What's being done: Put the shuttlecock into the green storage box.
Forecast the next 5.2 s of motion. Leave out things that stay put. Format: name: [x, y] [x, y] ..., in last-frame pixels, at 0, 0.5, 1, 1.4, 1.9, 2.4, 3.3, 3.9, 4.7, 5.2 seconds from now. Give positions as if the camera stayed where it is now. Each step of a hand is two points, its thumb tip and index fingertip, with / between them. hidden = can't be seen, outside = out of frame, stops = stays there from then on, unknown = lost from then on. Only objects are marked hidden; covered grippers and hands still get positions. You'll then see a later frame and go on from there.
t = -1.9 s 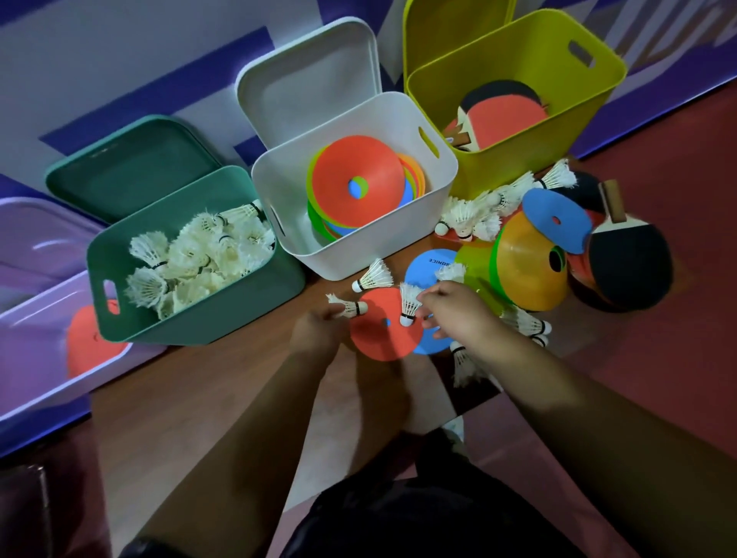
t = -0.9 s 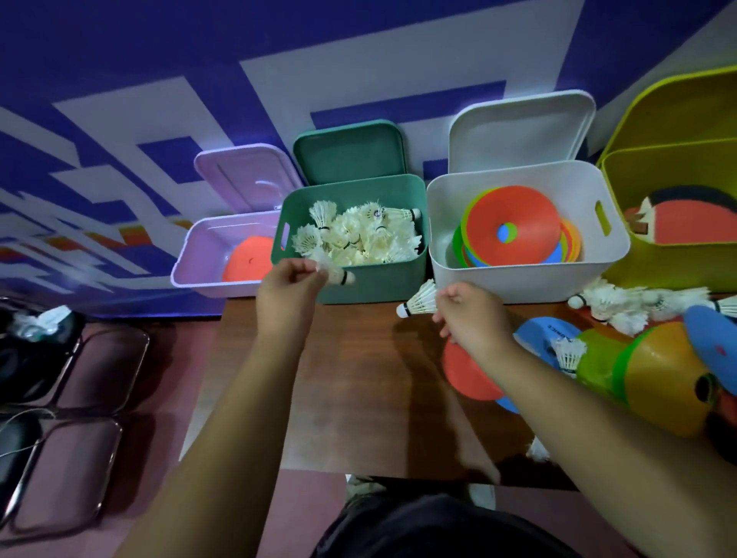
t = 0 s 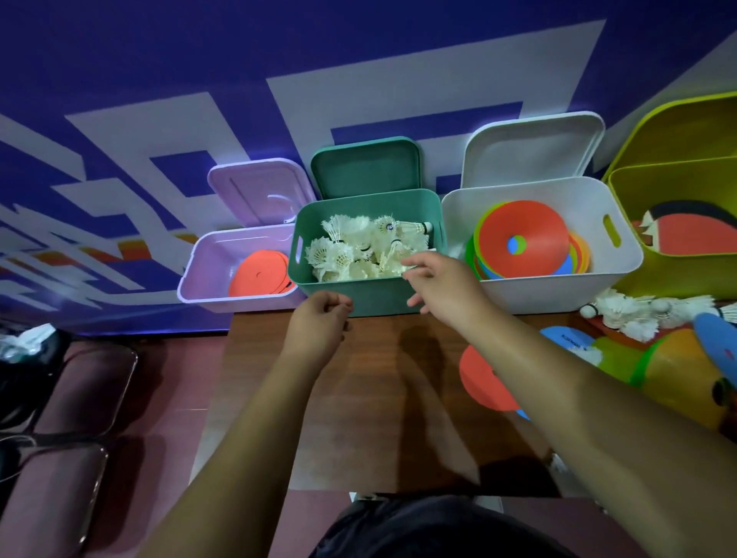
white shuttlecock: [543, 367] [543, 367] [552, 362] [547, 365] [502, 345] [373, 296] [351, 270] hidden hidden hidden
white shuttlecock: hidden [568, 402] [568, 402] [565, 402] [532, 348] [418, 244] hidden hidden hidden hidden
white shuttlecock: [568, 455] [568, 455] [568, 455] [568, 455] [568, 455] [568, 455] [568, 455] [568, 455] [544, 421] [421, 337]
white shuttlecock: hidden hidden hidden hidden [582, 419] [582, 419] [582, 419] [582, 419] [566, 411] [459, 269]
left hand: [339, 310]/[349, 307] [471, 345]/[478, 350] [542, 359]/[544, 333] [543, 370]/[535, 362] [491, 354]/[490, 355] [371, 303]/[364, 310] [357, 302]/[355, 296] [528, 391]/[533, 389] [539, 404]/[531, 413] [413, 342]/[417, 362]
right hand: [415, 273]/[401, 263] [582, 343]/[565, 335] [640, 409]/[627, 398] [603, 411]/[596, 385] [560, 361]/[558, 358] [437, 253]/[440, 254] [436, 288]/[431, 296] [605, 371]/[604, 386] [590, 408]/[591, 408] [492, 276]/[495, 278]

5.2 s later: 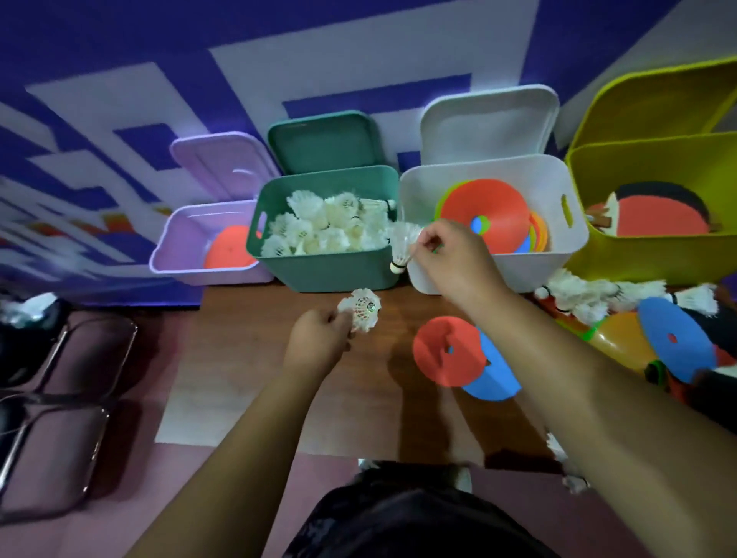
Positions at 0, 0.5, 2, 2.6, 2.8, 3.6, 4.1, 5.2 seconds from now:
white shuttlecock: [360, 309] [297, 232] hidden hidden hidden hidden hidden hidden
white shuttlecock: [402, 244] [372, 199] [372, 199] hidden hidden hidden hidden hidden
white shuttlecock: [528, 338] [528, 338] [528, 338] [529, 341] [525, 342] [406, 277] [294, 219] hidden
white shuttlecock: [588, 423] [588, 423] [588, 423] [569, 418] [570, 418] [458, 261] [358, 190] hidden
left hand: [344, 313]/[348, 332] [271, 235]/[282, 250] [470, 345]/[471, 358] [528, 348]/[536, 332] [536, 345]/[534, 316] [419, 290]/[405, 288] [289, 221]/[281, 222] [381, 249]/[385, 255]
right hand: [418, 250]/[420, 251] [365, 229]/[366, 238] [581, 371]/[578, 393] [566, 437]/[586, 439] [612, 446]/[616, 451] [480, 263]/[477, 268] [380, 204]/[375, 207] [455, 261]/[444, 258]

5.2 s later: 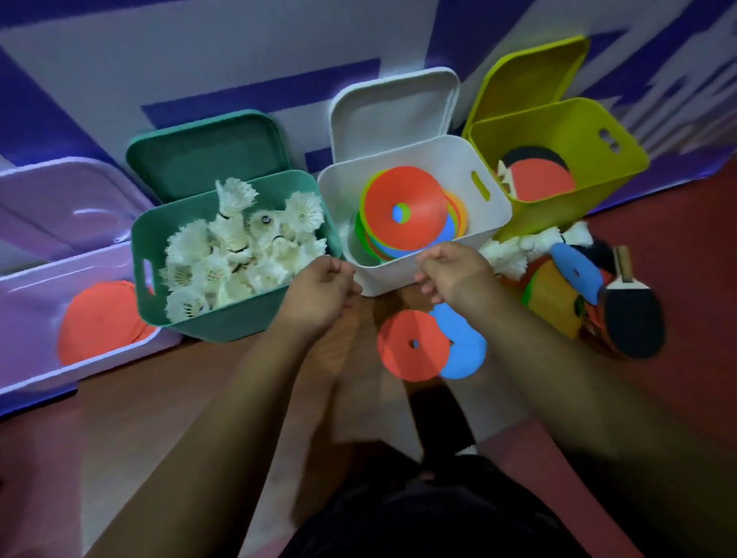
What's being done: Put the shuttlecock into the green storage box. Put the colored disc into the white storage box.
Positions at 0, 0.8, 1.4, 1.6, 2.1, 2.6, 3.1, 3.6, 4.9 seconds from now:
white shuttlecock: hidden hidden [542, 373] [539, 361] [474, 275] [326, 199] [305, 210] [305, 210] hidden
white shuttlecock: hidden [521, 255] [514, 257] [511, 259] [446, 276] [272, 296] [197, 228] hidden hidden
flat blue disc: [463, 353] [463, 353] [463, 353] [463, 353] [463, 353] [463, 353] [463, 353] [463, 353] [452, 343]
left hand: [345, 271]/[350, 277] [525, 323]/[517, 317] [529, 280]/[510, 275] [515, 285]/[501, 277] [445, 291]/[441, 292] [271, 306]/[268, 313] [198, 247]/[183, 239] [324, 267]/[321, 259] [393, 360]/[376, 360]
right hand: [427, 264]/[418, 264] [557, 357]/[569, 368] [571, 368]/[562, 363] [569, 354]/[561, 353] [512, 268]/[514, 281] [365, 198]/[352, 199] [314, 255]/[306, 264] [394, 248]/[383, 251] [472, 351]/[465, 343]

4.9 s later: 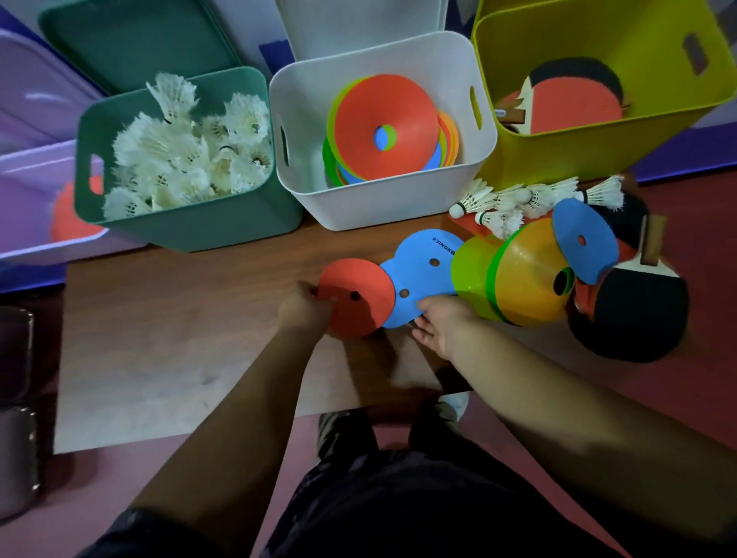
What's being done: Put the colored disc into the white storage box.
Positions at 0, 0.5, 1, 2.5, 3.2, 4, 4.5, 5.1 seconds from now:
flat red disc: [355, 297] [221, 313] [46, 300] outside hidden hidden hidden hidden
flat blue disc: [404, 293] [303, 269] [177, 262] [87, 212] stops
flat blue disc: [433, 262] [433, 262] [433, 262] [433, 262] [404, 266] [421, 262] [420, 268] [416, 266]
orange disc cone: [536, 274] [536, 274] [536, 274] [536, 274] [536, 274] [524, 264] [510, 273] [490, 262]
left hand: [329, 300]/[315, 296] [196, 302]/[200, 315] [20, 293]/[31, 310] [182, 248]/[193, 255] [404, 277]/[378, 273] [437, 302]/[427, 267] [425, 311]/[428, 268] [415, 290]/[414, 289]
right hand: [417, 306]/[414, 296] [308, 279]/[310, 279] [121, 254]/[121, 263] [262, 236]/[250, 239] [464, 295]/[463, 284] [526, 284]/[546, 277] [526, 293]/[536, 289] [522, 264]/[514, 285]

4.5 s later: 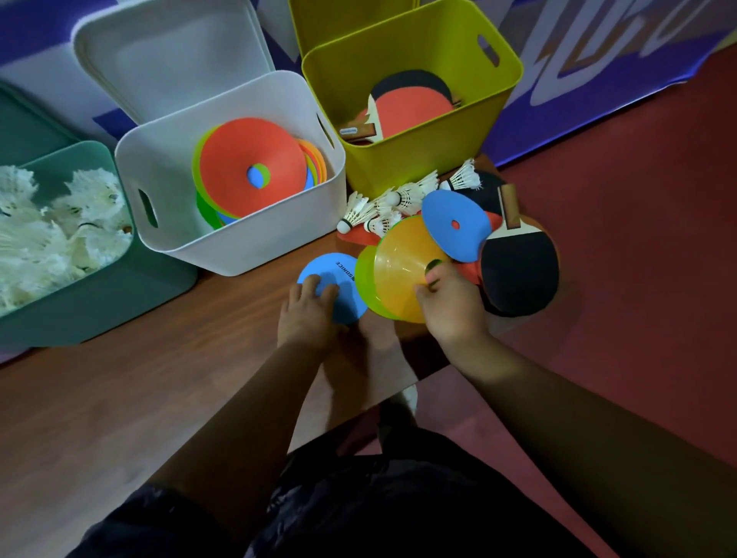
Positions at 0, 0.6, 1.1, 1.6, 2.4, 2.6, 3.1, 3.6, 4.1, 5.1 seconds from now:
flat blue disc: [334, 288] [325, 288] [251, 318] [110, 344] outside outside stops
flat blue disc: [456, 225] [456, 225] [456, 225] [456, 225] [456, 225] [456, 225] [456, 225] [456, 225] [456, 225] [430, 195]
orange disc cone: [411, 269] [383, 265] [276, 113] [250, 172] stops
green disc cone: [391, 262] [391, 262] [391, 262] [391, 262] [391, 262] [391, 262] [391, 262] [391, 262] [408, 266] [299, 224]
left hand: [343, 328]/[335, 286] [321, 311]/[322, 311] [188, 296]/[190, 324] outside/[14, 371] outside outside [157, 298]/[166, 304] [339, 257]/[345, 261] [390, 249]/[377, 246] [264, 148]/[281, 159]
right hand: [418, 284]/[425, 279] [389, 261]/[392, 282] [273, 105]/[265, 140] [139, 268]/[135, 281] outside [41, 314]/[38, 323] [226, 264]/[219, 271] [420, 237]/[409, 245] [459, 261]/[464, 231] [437, 202]/[442, 211]

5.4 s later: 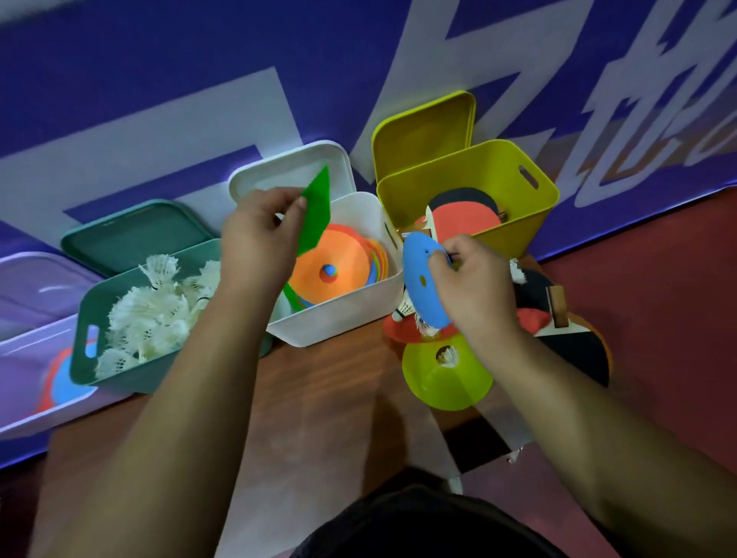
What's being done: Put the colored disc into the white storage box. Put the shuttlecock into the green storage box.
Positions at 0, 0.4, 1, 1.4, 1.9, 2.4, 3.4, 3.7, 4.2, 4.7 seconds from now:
white shuttlecock: [407, 306] [407, 306] [407, 306] [407, 306] [407, 306] [408, 304] [412, 300] [410, 301] [410, 314] [316, 334]
white shuttlecock: hidden hidden hidden hidden hidden hidden [456, 296] [453, 298] [443, 323] [349, 336]
flat blue disc: [425, 280] [371, 270] [172, 354] [52, 343] [69, 374] stops
green disc cone: [313, 212] [314, 263] stops
left hand: [301, 202]/[307, 197] [264, 294]/[271, 286] [68, 442]/[83, 441] outside [93, 404]/[102, 408] [249, 348]/[257, 351] [429, 333]/[430, 319] [433, 340]/[429, 321] [400, 320]/[397, 319] [300, 338]/[295, 344]
right hand: [439, 253]/[440, 265] [371, 250]/[365, 253] [96, 341]/[92, 344] outside [118, 353]/[114, 362] [288, 304]/[280, 307] [459, 308]/[456, 285] [454, 312]/[451, 289] [435, 313]/[453, 308] [344, 319]/[363, 324]

